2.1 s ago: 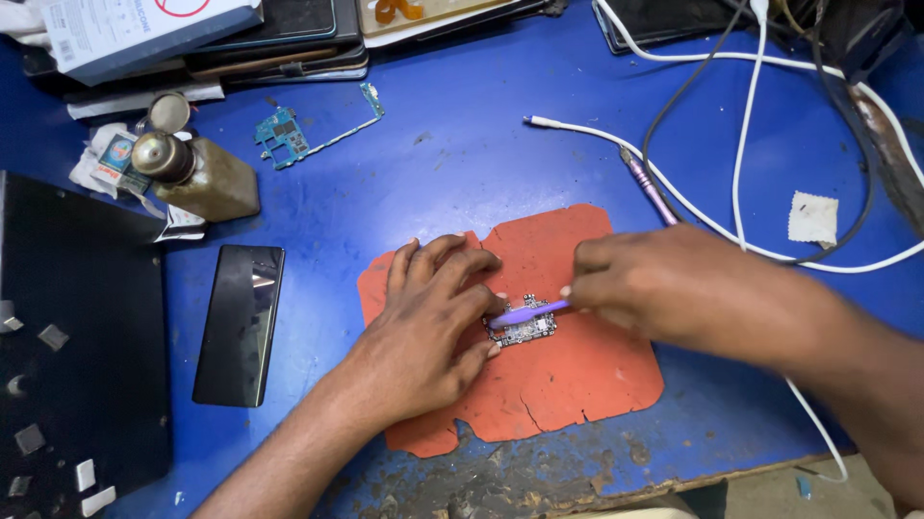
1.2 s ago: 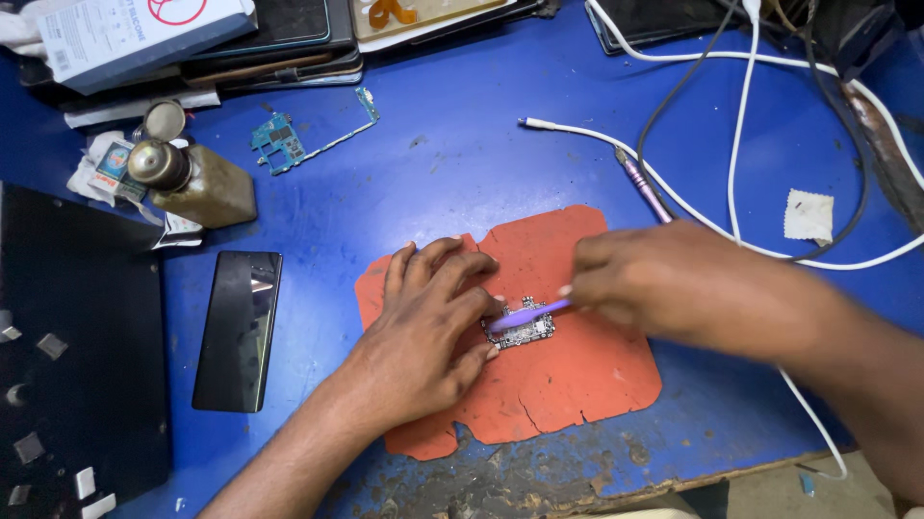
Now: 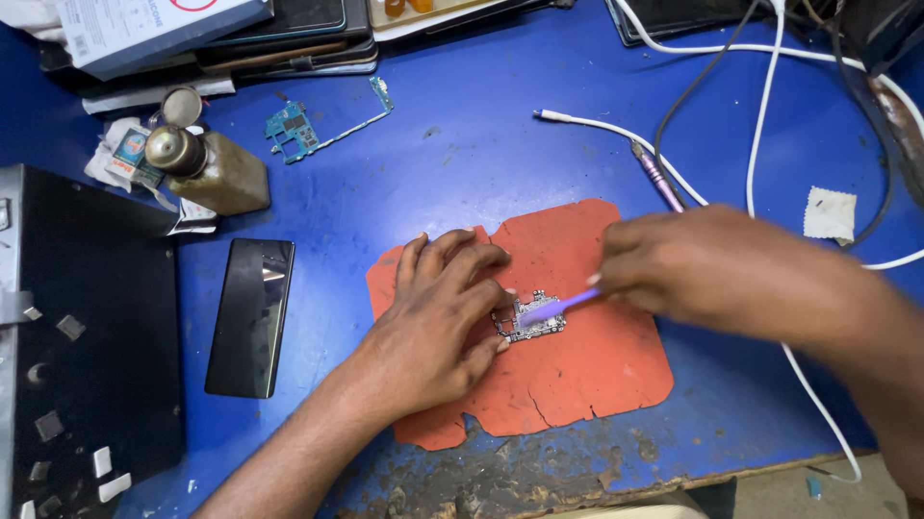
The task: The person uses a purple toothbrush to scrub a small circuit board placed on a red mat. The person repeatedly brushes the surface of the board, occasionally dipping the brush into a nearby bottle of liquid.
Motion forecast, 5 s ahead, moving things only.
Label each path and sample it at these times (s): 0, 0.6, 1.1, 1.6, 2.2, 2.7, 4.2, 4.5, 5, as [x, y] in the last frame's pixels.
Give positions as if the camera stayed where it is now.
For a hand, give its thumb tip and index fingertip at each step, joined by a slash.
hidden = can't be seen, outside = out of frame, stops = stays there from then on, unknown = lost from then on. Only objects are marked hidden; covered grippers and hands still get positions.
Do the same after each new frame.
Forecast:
purple toothbrush: [588, 296] [590, 292] [566, 305] [586, 289] [589, 285] [595, 296] [594, 287] [597, 284] [578, 313]
right hand: [619, 311]/[589, 297] [629, 308]/[602, 295] [621, 313]/[588, 297] [611, 307]/[588, 292] [622, 301]/[596, 286] [619, 313]/[591, 300] [612, 313]/[595, 299] [614, 306]/[593, 293] [630, 322]/[610, 309]

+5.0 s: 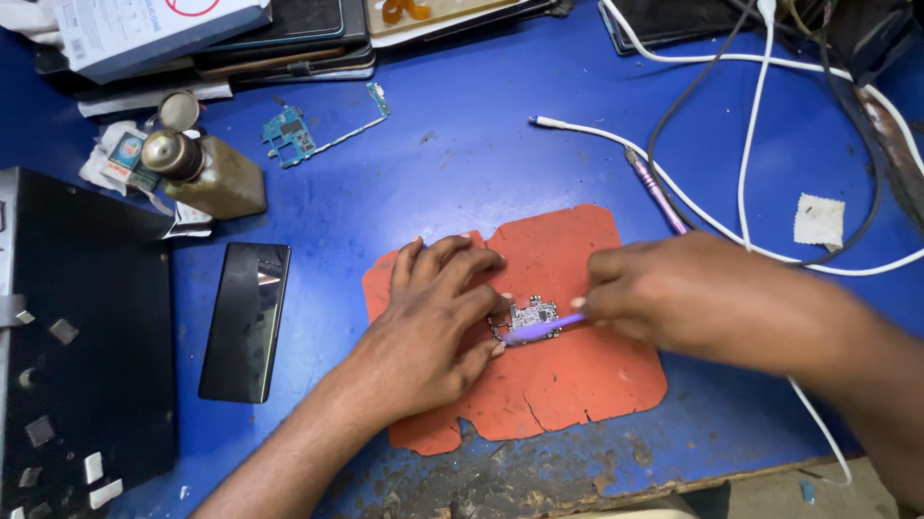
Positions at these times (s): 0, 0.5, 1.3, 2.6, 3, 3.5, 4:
purple toothbrush: [573, 319] [573, 319] [606, 185] [555, 296] [559, 299] [555, 303] [561, 286]
right hand: [625, 328]/[605, 314] [623, 320]/[597, 308] [636, 199]/[621, 175] [576, 276]/[583, 273] [582, 277]/[577, 275] [596, 275]/[587, 277] [582, 275]/[578, 273]

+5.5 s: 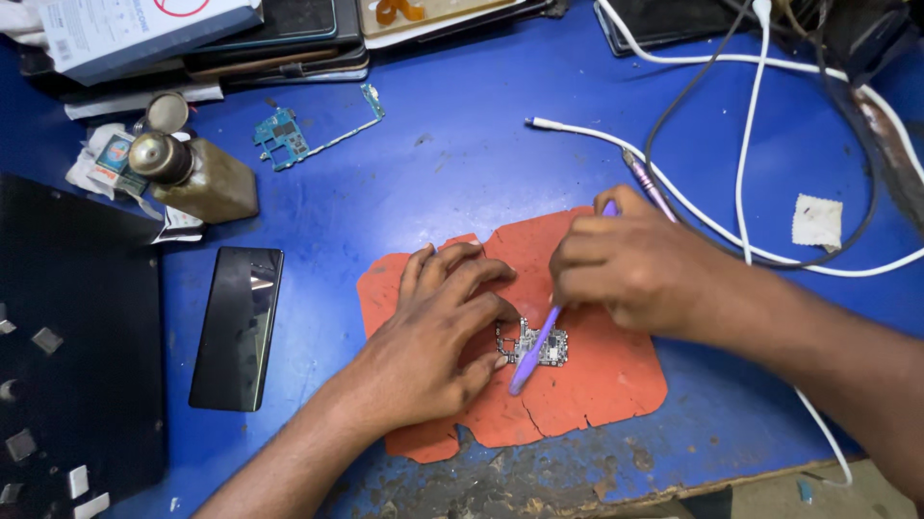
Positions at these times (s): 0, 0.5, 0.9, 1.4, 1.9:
purple toothbrush: [556, 310] [573, 276] [583, 263] [588, 255] [572, 288]
right hand: [606, 282]/[577, 286] [596, 265]/[581, 266] [631, 236]/[606, 251] [606, 252]/[597, 254] [597, 266]/[583, 265]

